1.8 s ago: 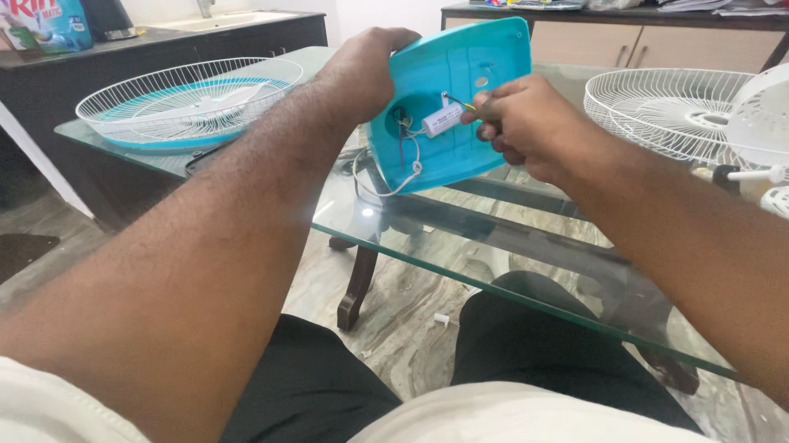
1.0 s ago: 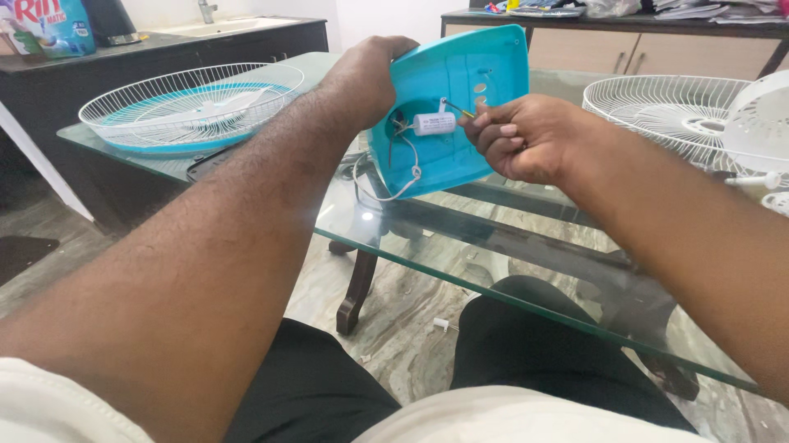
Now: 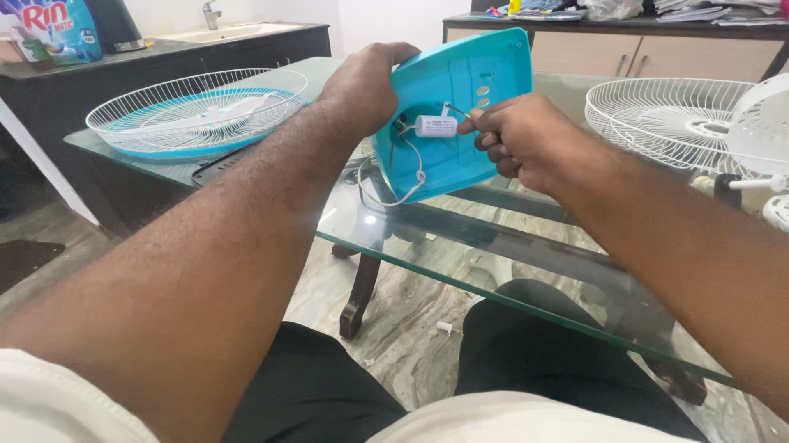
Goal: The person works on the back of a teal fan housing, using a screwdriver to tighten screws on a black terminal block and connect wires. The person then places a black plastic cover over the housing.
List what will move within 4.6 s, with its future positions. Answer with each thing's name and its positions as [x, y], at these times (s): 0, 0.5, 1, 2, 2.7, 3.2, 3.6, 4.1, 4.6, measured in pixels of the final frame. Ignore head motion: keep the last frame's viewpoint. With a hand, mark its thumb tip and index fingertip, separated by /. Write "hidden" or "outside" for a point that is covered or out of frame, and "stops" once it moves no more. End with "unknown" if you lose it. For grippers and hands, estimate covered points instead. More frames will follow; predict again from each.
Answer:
teal fan base housing: [452, 114] [451, 113] [450, 113] [449, 113] [430, 113] stops
yellow screwdriver: [475, 119] [479, 128] [479, 129] [470, 122] [514, 154] [518, 161] [522, 167] [526, 175] [552, 200]
left hand: [383, 90]/[417, 52] [382, 94]/[412, 56] [402, 91]/[408, 59] [396, 89]/[409, 55] [366, 83]/[377, 39] [477, 186]/[522, 154] [469, 194]/[482, 180] [469, 193]/[476, 185] [470, 194]/[475, 187]
right hand: [476, 115]/[464, 131] [476, 113]/[463, 129] [476, 125]/[471, 134] [476, 112]/[457, 127] [513, 156]/[512, 168] [511, 172]/[520, 167] [519, 180]/[520, 173] [533, 189]/[530, 177] [529, 172]/[546, 145]

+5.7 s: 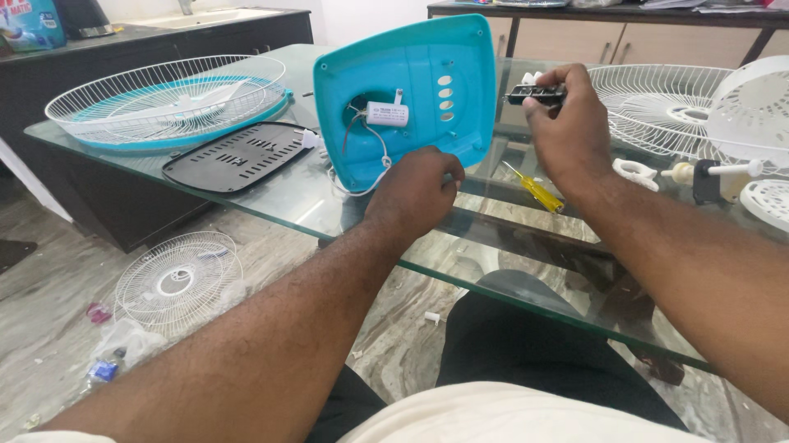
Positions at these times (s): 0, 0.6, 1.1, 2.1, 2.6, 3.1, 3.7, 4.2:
black switch terminal block with white buttons: [535, 94] [480, 113] [460, 125] [451, 138] [466, 95] [458, 101] stops
left hand: [452, 186]/[458, 182] [444, 156]/[442, 154] [435, 136]/[431, 138] [437, 133]/[430, 132] [447, 175]/[452, 173] [445, 176]/[447, 176] stops
right hand: [528, 103]/[545, 87] [483, 112]/[488, 97] [479, 117]/[476, 109] [458, 147]/[465, 151] [469, 106]/[470, 113] [461, 114]/[468, 119] [454, 115]/[463, 115] [456, 114]/[468, 119]

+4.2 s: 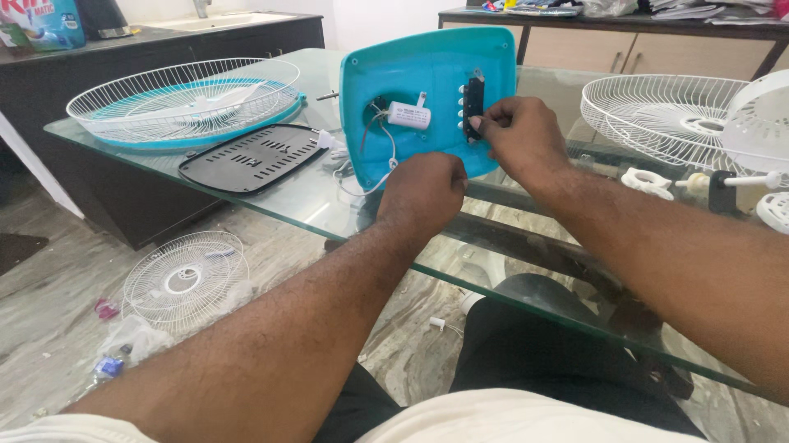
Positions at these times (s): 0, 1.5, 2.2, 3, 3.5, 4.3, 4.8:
left hand: [461, 184]/[461, 183] [462, 183]/[462, 183] [461, 183]/[464, 185] [463, 184]/[463, 185] [462, 185]/[462, 184] [466, 151]/[472, 141] [439, 68]/[450, 7]
right hand: [473, 120]/[484, 126] [471, 129]/[482, 115] [472, 129]/[481, 117] [473, 129]/[482, 116] [473, 130]/[481, 116] [470, 133]/[478, 113] [466, 143]/[498, 120]

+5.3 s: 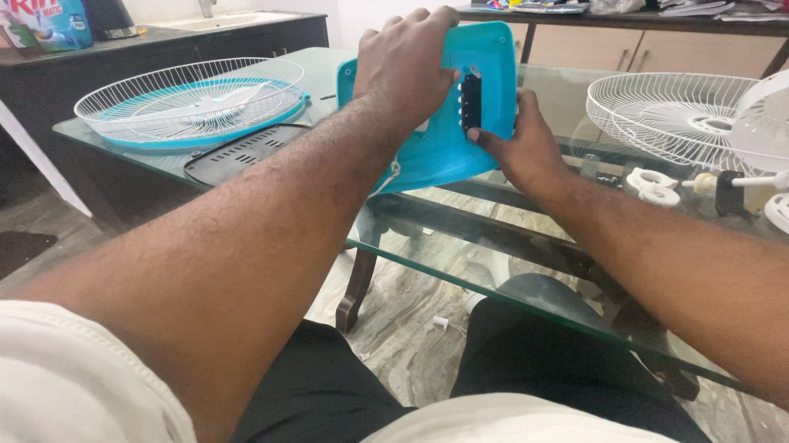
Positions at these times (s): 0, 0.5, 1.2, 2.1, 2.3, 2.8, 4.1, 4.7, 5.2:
small screw: hidden hidden hidden hidden hidden hidden [596, 191] [550, 147] [498, 96]
left hand: [451, 73]/[448, 20] [458, 101]/[447, 25] [459, 102]/[447, 26] [462, 108]/[448, 16] stops
right hand: [469, 135]/[504, 95] [462, 145]/[493, 108] [471, 142]/[495, 108] [537, 106]/[543, 105] [558, 136]/[572, 139] [573, 141]/[584, 136] [601, 182]/[604, 178] [588, 159]/[590, 155] [504, 106]/[502, 96]

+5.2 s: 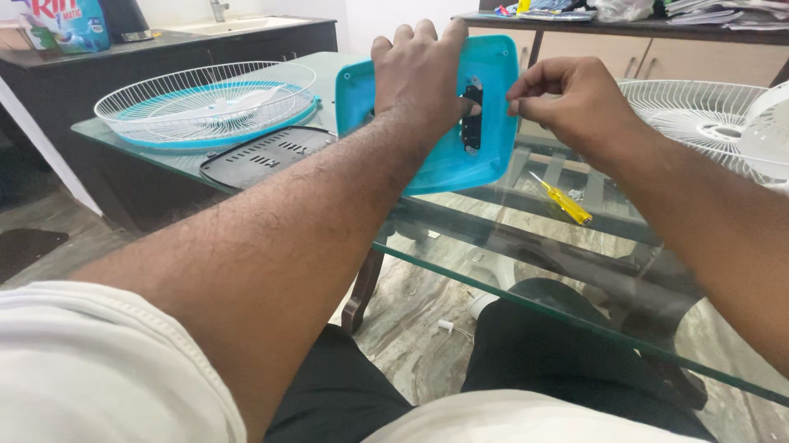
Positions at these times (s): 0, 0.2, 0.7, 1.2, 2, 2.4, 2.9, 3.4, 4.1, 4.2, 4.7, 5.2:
small screw: [508, 101] [490, 87] [482, 90] [476, 86] [473, 85] [473, 86] [474, 84] [475, 84] hidden hidden hidden hidden
right hand: [514, 111]/[512, 101] [495, 95]/[495, 87] [492, 97]/[490, 88] [487, 92]/[484, 85] [481, 90]/[479, 85] [481, 88]/[480, 84] [482, 88]/[486, 87] [483, 88]/[487, 84] [483, 93]/[489, 87] [483, 93]/[489, 87] [484, 86]/[486, 80] [482, 82]/[475, 72]

